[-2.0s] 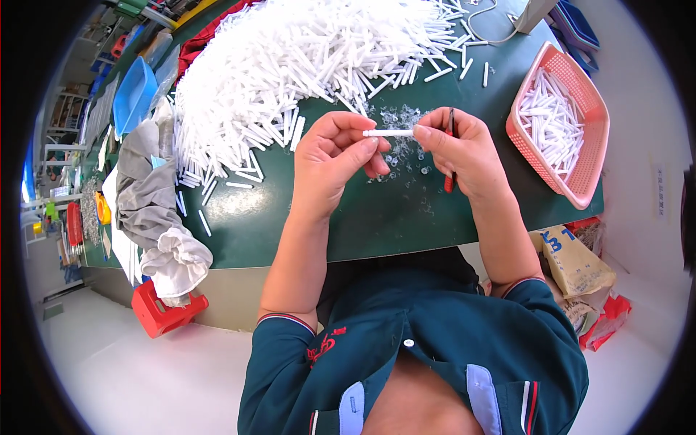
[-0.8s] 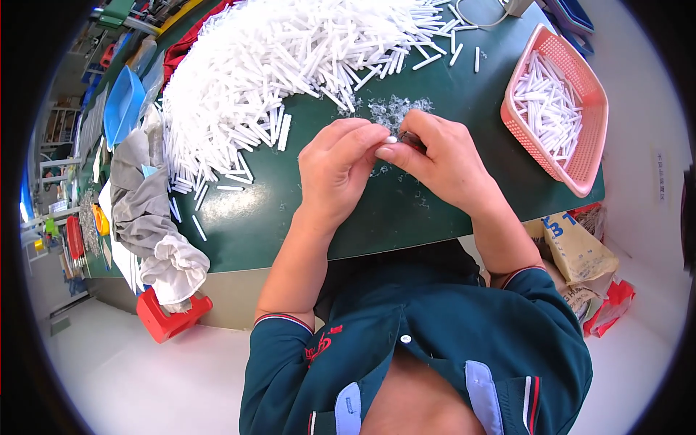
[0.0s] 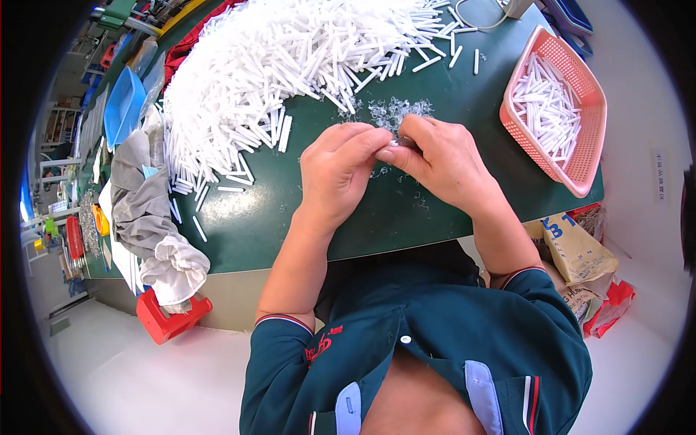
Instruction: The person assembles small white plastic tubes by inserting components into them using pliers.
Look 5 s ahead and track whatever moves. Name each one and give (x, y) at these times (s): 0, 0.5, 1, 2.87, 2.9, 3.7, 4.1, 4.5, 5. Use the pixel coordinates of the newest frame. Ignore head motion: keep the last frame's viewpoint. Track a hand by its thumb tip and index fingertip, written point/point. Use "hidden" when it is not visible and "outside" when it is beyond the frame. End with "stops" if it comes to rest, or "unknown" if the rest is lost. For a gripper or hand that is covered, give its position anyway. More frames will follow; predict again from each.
red-handled pliers: (407, 141) (406, 148) (417, 132) (392, 133) stops
small white plastic tube: (393, 142) (393, 144) (379, 136) (377, 152) stops
left hand: (374, 151)/(387, 135) (377, 156)/(389, 139) (377, 143)/(380, 138) (373, 141)/(384, 147) stops
right hand: (382, 152)/(414, 145) (383, 157)/(417, 150) (391, 146)/(414, 145) (392, 138)/(395, 133) (392, 139)/(395, 134) unknown

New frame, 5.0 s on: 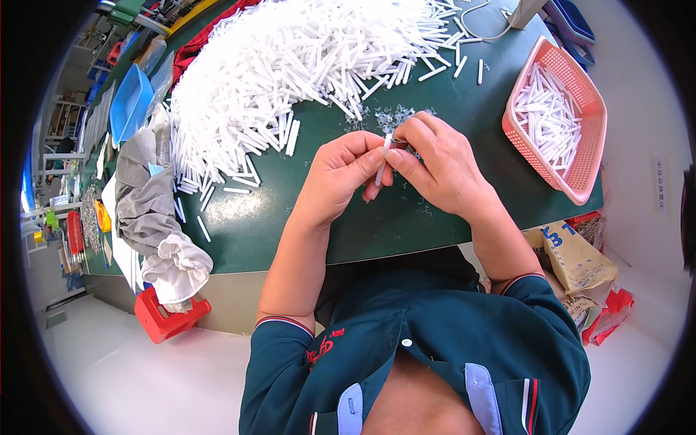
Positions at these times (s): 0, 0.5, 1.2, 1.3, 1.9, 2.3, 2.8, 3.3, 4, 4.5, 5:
red-handled pliers: (400, 141) hidden hidden hidden (434, 154) (435, 155) (448, 145) (564, 140) (418, 142) (437, 151) (448, 153)
small white plastic tube: (383, 159) (390, 152) (376, 154) (374, 153) (380, 159) (382, 162) (400, 137) hidden hidden hidden hidden
small white plastic tube: (293, 138) (293, 138) (293, 138) (293, 138) (293, 138) (293, 138) hidden hidden (380, 136) (404, 145) (399, 146)
left hand: (381, 146)/(392, 153) (385, 156)/(396, 154) (375, 143)/(387, 149) (372, 142)/(386, 149) (377, 145)/(391, 157) (382, 150)/(393, 160) (334, 122)/(344, 129) (303, 133)/(293, 136) (371, 136)/(367, 136) (389, 156)/(387, 152) (387, 162)/(384, 154)
right hand: (388, 152)/(407, 145) (396, 152)/(413, 156) (407, 178)/(426, 185) (407, 157)/(423, 167) (403, 143)/(394, 133) (404, 142)/(397, 140) (422, 117)/(415, 116) (559, 97)/(563, 92) (395, 150)/(399, 137) (400, 146)/(401, 139) (436, 116)/(432, 126)

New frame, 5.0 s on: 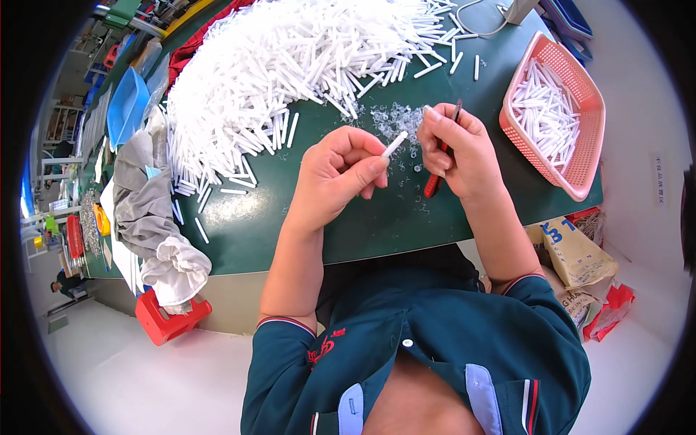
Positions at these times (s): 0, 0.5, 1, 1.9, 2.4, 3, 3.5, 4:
red-handled pliers: (444, 150) (425, 153) (406, 137) (418, 137) (425, 137) (405, 139) stops
small white plastic tube: (394, 145) (392, 144) (386, 138) (388, 143) (370, 132) (384, 139) stops
left hand: (382, 161)/(379, 152) (385, 158)/(386, 151) (383, 153)/(382, 150) (383, 159)/(381, 151) (365, 142)/(374, 145) (384, 152)/(382, 149) (390, 155)/(383, 150) (391, 159)/(382, 152)
right hand: (431, 113)/(427, 123) (404, 143)/(399, 138) (393, 146)/(403, 135) (397, 160)/(414, 170) (411, 145)/(418, 157) (394, 148)/(399, 140) (392, 148)/(403, 143) (391, 145)/(405, 143)

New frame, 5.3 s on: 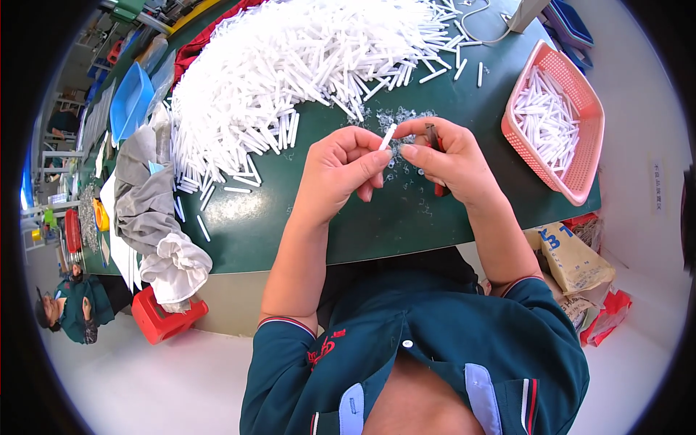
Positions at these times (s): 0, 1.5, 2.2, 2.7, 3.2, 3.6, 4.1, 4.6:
red-handled pliers: (435, 152) (449, 145) (437, 154) (417, 139) (421, 142) (418, 148) stops
small white plastic tube: (386, 139) (400, 141) (390, 138) (368, 134) (394, 145) stops
left hand: (385, 152)/(382, 149) (391, 156)/(403, 163) (390, 145)/(390, 120) (382, 143)/(383, 138) (391, 150)/(389, 139) (387, 152)/(387, 143) stops
right hand: (406, 147)/(401, 142) (431, 114)/(428, 124) (418, 125)/(415, 127) (402, 146)/(408, 145) (403, 153)/(420, 143) (397, 158)/(417, 152) stops

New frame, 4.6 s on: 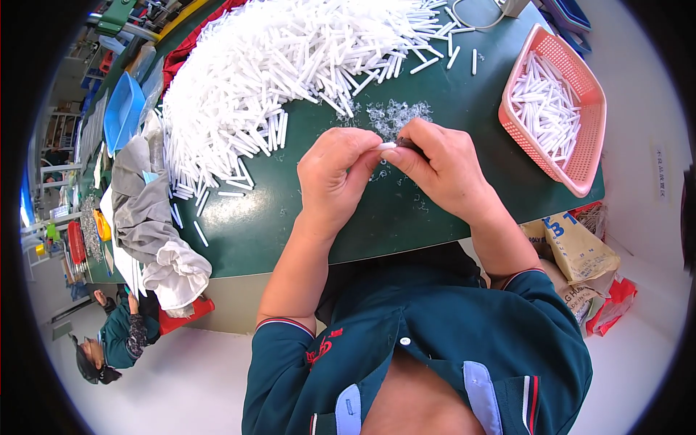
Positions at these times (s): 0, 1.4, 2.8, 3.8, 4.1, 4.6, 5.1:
red-handled pliers: (407, 144) (432, 139) (433, 140) (570, 140) (486, 138) (412, 137) (412, 139)
small white plastic tube: (386, 146) (388, 142) (381, 149) (584, 86) hidden hidden hidden
small white plastic tube: hidden hidden hidden (281, 124) (285, 117) (336, 118) (387, 143)
left hand: (377, 151)/(375, 141) (384, 152)/(385, 149) (372, 144)/(386, 162) (285, 132)/(273, 134) (295, 136)/(285, 140) (335, 136)/(327, 133) (376, 152)/(377, 140)
right hand: (388, 152)/(408, 146) (397, 152)/(396, 137) (397, 145)/(390, 135) (590, 102)/(589, 96) (474, 97)/(474, 87) (392, 147)/(401, 129) (385, 154)/(411, 146)

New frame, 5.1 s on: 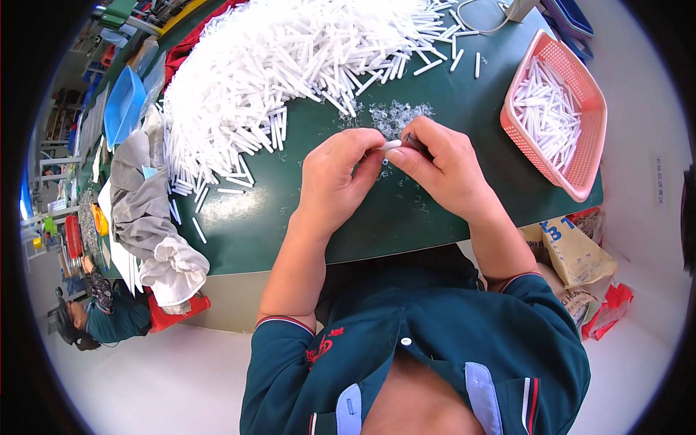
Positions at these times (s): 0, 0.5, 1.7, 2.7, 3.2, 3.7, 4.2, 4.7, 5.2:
red-handled pliers: (414, 141) (412, 143) (408, 143) (411, 141) (425, 138) (415, 130) (442, 149) (444, 149) (439, 152)
small white plastic tube: (389, 145) (391, 143) hidden (397, 145) (380, 136) (379, 143) (392, 146) (397, 132) (388, 130)
right hand: (388, 156)/(413, 148) (390, 150)/(414, 148) (392, 151)/(417, 147) (389, 153)/(418, 147) (396, 148)/(424, 150) (404, 139)/(406, 128) (412, 127)/(410, 128) (424, 112)/(420, 116) (416, 114)/(418, 122)

